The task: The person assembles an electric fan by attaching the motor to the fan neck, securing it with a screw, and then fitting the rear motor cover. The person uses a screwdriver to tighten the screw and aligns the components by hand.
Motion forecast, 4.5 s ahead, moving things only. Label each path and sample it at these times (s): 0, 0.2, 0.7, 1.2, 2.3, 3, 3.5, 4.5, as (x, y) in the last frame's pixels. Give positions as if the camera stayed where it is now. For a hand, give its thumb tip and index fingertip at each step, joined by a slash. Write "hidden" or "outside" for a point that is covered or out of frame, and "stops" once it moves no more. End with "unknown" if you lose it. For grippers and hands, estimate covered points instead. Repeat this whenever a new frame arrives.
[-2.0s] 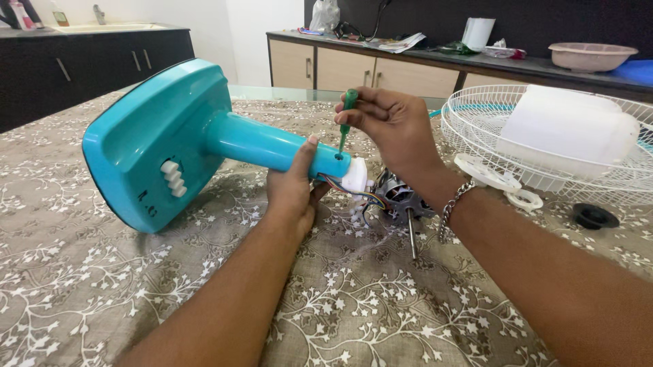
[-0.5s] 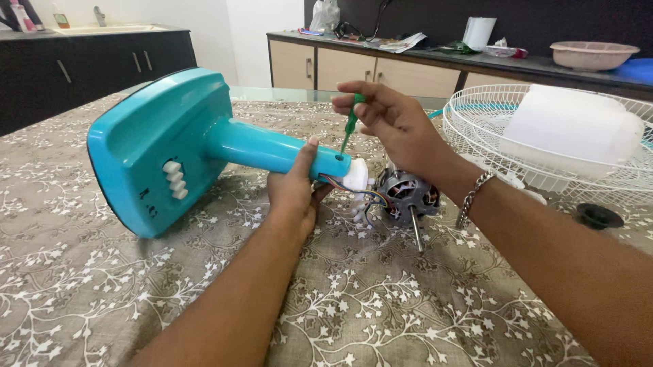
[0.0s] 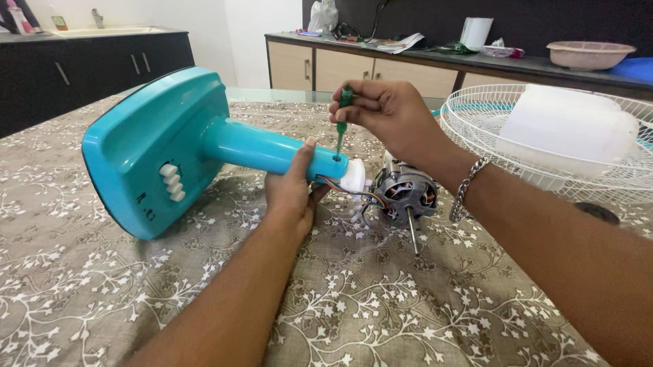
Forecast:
teal fan base with neck: (188, 148) (184, 148) (183, 148) (184, 150) (183, 148) (186, 145) (183, 152) (171, 157)
grey metal fan motor: (404, 193) (404, 193) (404, 193) (404, 193) (404, 187) (408, 182) (400, 187) (400, 166)
green screwdriver: (342, 121) (344, 121) (382, 99) (523, 213) (547, 229) stops
left hand: (310, 143)/(304, 149) (308, 143)/(301, 148) (307, 142)/(302, 150) (291, 143)/(297, 151) (358, 228)/(361, 167) (349, 211)/(346, 169) (340, 207)/(340, 147) (339, 185)/(336, 146)
right hand: (344, 113)/(334, 103) (344, 110)/(336, 96) (389, 85)/(387, 76) (481, 191)/(488, 178) (411, 240)/(421, 193) (396, 211)/(420, 161) (383, 214)/(396, 167) (404, 152)/(390, 140)

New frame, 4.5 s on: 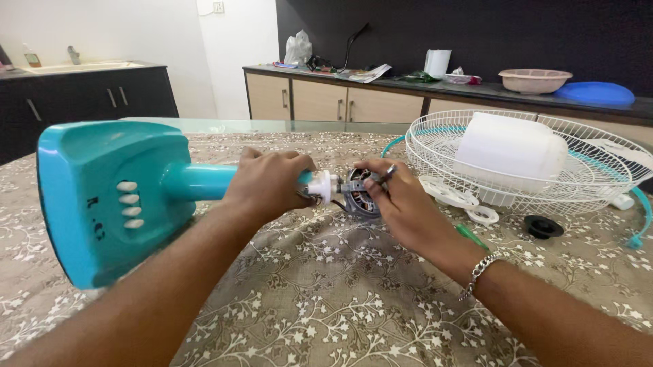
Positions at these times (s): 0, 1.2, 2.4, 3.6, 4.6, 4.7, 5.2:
teal fan base with neck: (148, 193) (129, 203) (121, 203) stops
white round slotted motor cover: (448, 192) (438, 189) (370, 173) (357, 186) (361, 185) stops
left hand: (313, 210)/(309, 175) (367, 229)/(340, 165) (369, 225)/(309, 148) (363, 228)/(346, 164) (367, 180)/(360, 167) stops
right hand: (368, 179)/(356, 168) (429, 208)/(447, 183) (406, 180)/(405, 188) (361, 176)/(360, 154) (367, 174)/(365, 149) (365, 174)/(369, 151) (352, 228)/(371, 161)

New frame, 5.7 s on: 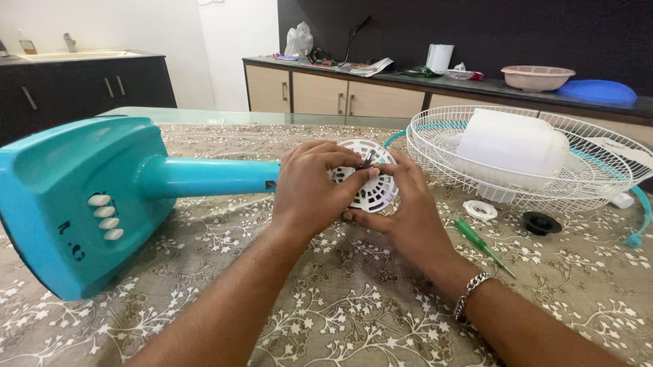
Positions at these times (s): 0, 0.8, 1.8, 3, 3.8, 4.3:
small metal screw: hidden hidden hidden hidden (422, 173) (377, 147)
right hand: (346, 219)/(378, 169) (348, 222)/(379, 169) (355, 225)/(381, 169) (426, 234)/(437, 233) (428, 170)/(424, 162) (384, 154)/(377, 143)

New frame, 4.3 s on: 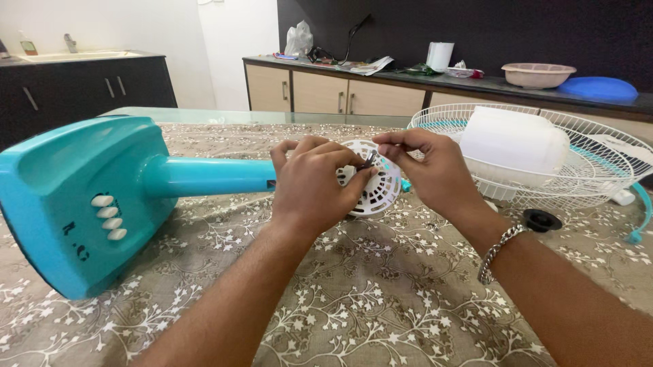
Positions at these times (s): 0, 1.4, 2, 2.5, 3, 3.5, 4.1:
small metal screw: (377, 145) (393, 156) (373, 148) (362, 155) (361, 154) hidden hidden
right hand: (384, 152)/(377, 141) (395, 159)/(398, 156) (378, 151)/(378, 144) (373, 163)/(368, 151) (374, 160)/(366, 149) (371, 167)/(365, 150) (372, 168)/(363, 155)

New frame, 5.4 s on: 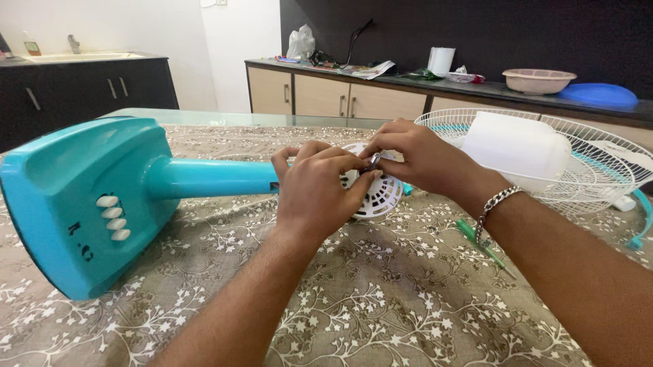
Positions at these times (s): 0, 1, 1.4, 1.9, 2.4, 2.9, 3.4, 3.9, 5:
green screwdriver: (484, 248) (484, 248) (484, 248) (487, 236) (443, 91) (427, 121) (428, 123) (413, 124) (397, 127)
right hand: (376, 167)/(367, 155) (382, 166)/(384, 157) (457, 190)/(467, 190) (459, 225)/(458, 217) (440, 87)/(439, 77) (410, 123)/(413, 110) (409, 125)/(413, 113) (386, 138)/(397, 87) (381, 125)/(370, 107)

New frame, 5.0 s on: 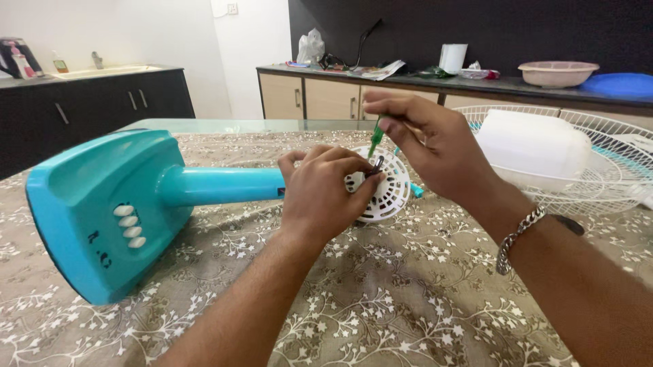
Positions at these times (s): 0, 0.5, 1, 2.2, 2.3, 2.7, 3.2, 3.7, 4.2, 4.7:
right hand: (382, 128)/(370, 110) (377, 129)/(365, 99) (375, 137)/(361, 105) (376, 124)/(362, 85) (370, 132)/(356, 98) (372, 135)/(356, 100) (372, 125)/(357, 97) (380, 131)/(364, 96) (377, 138)/(356, 105) (376, 129)/(374, 107)

